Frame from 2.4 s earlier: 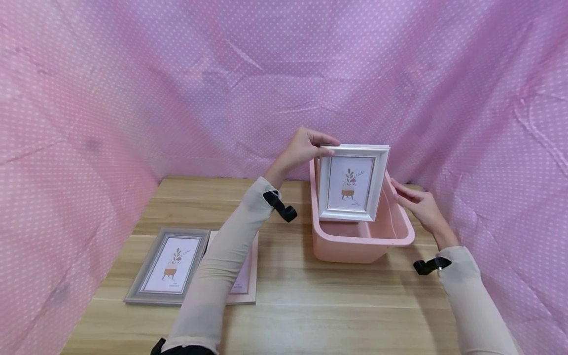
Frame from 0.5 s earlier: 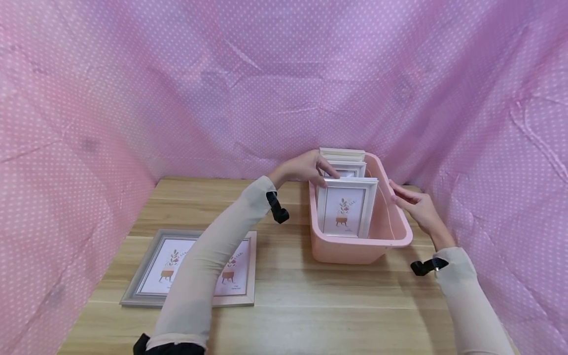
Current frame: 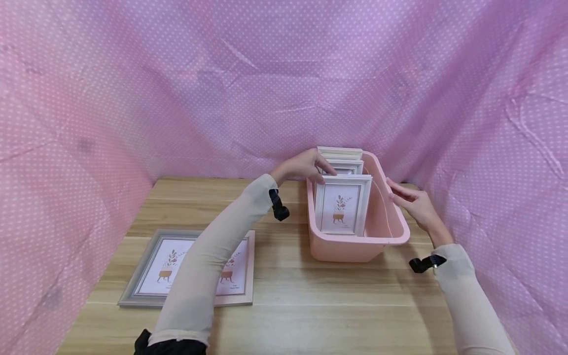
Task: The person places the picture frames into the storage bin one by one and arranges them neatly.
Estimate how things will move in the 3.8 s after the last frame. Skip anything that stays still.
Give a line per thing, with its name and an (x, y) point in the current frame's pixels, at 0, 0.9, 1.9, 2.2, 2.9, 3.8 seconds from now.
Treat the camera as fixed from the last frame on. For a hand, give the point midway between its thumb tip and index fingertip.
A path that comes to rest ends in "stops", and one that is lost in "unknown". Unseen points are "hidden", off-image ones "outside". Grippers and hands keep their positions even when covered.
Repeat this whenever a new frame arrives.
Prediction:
white picture frame: (341, 207) (337, 200) (338, 200) (339, 201) (338, 201) (332, 197)
left hand: (329, 180) (327, 173) (329, 172) (329, 173) (325, 174) (320, 164)

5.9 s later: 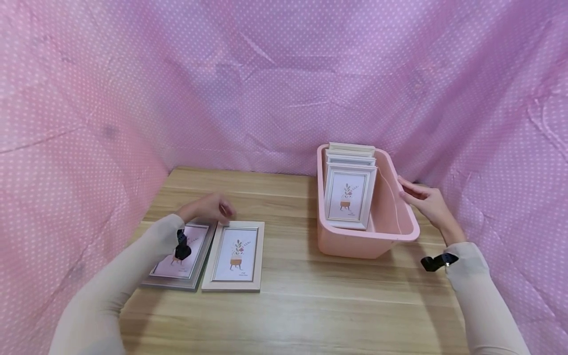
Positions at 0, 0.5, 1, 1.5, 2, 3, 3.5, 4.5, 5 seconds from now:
beige wooden picture frame: (236, 255) (233, 252) (232, 251) (232, 249) (235, 249) (238, 247) (239, 245) (247, 244) (255, 235)
left hand: (227, 221) (222, 224) (223, 224) (225, 222) (228, 221) (234, 217) (236, 215) (248, 209) (256, 200)

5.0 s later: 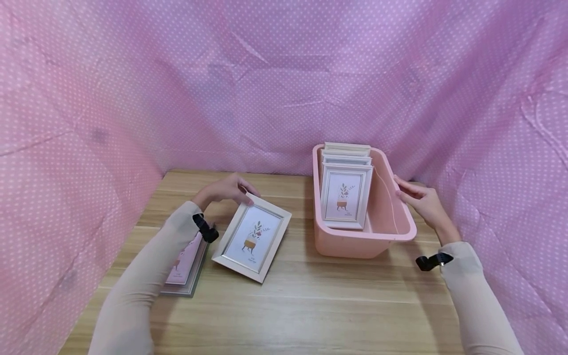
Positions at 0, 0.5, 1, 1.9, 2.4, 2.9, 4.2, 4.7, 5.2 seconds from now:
beige wooden picture frame: (252, 238) (251, 237) (252, 230) (259, 208) (266, 193) (270, 178) (290, 153) (299, 146) (329, 146)
left hand: (252, 202) (251, 201) (251, 195) (252, 176) (254, 159) (254, 143) (274, 112) (281, 105) (310, 105)

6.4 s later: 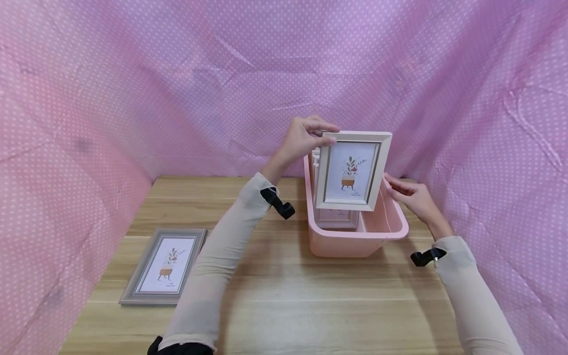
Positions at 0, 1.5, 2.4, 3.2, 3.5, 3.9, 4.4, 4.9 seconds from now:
beige wooden picture frame: (351, 171) (342, 194) (339, 201) (339, 205) stops
left hand: (336, 133) (330, 168) (326, 174) (327, 179) stops

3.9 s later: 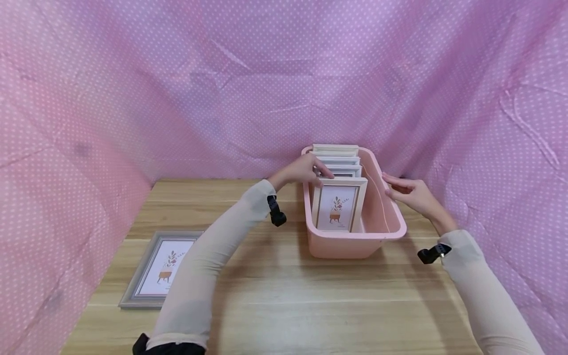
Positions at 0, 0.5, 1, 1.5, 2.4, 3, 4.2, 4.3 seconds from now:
left hand: (327, 183) (325, 181) (325, 182) (324, 181) (324, 179) (322, 177) (224, 198) (214, 200)

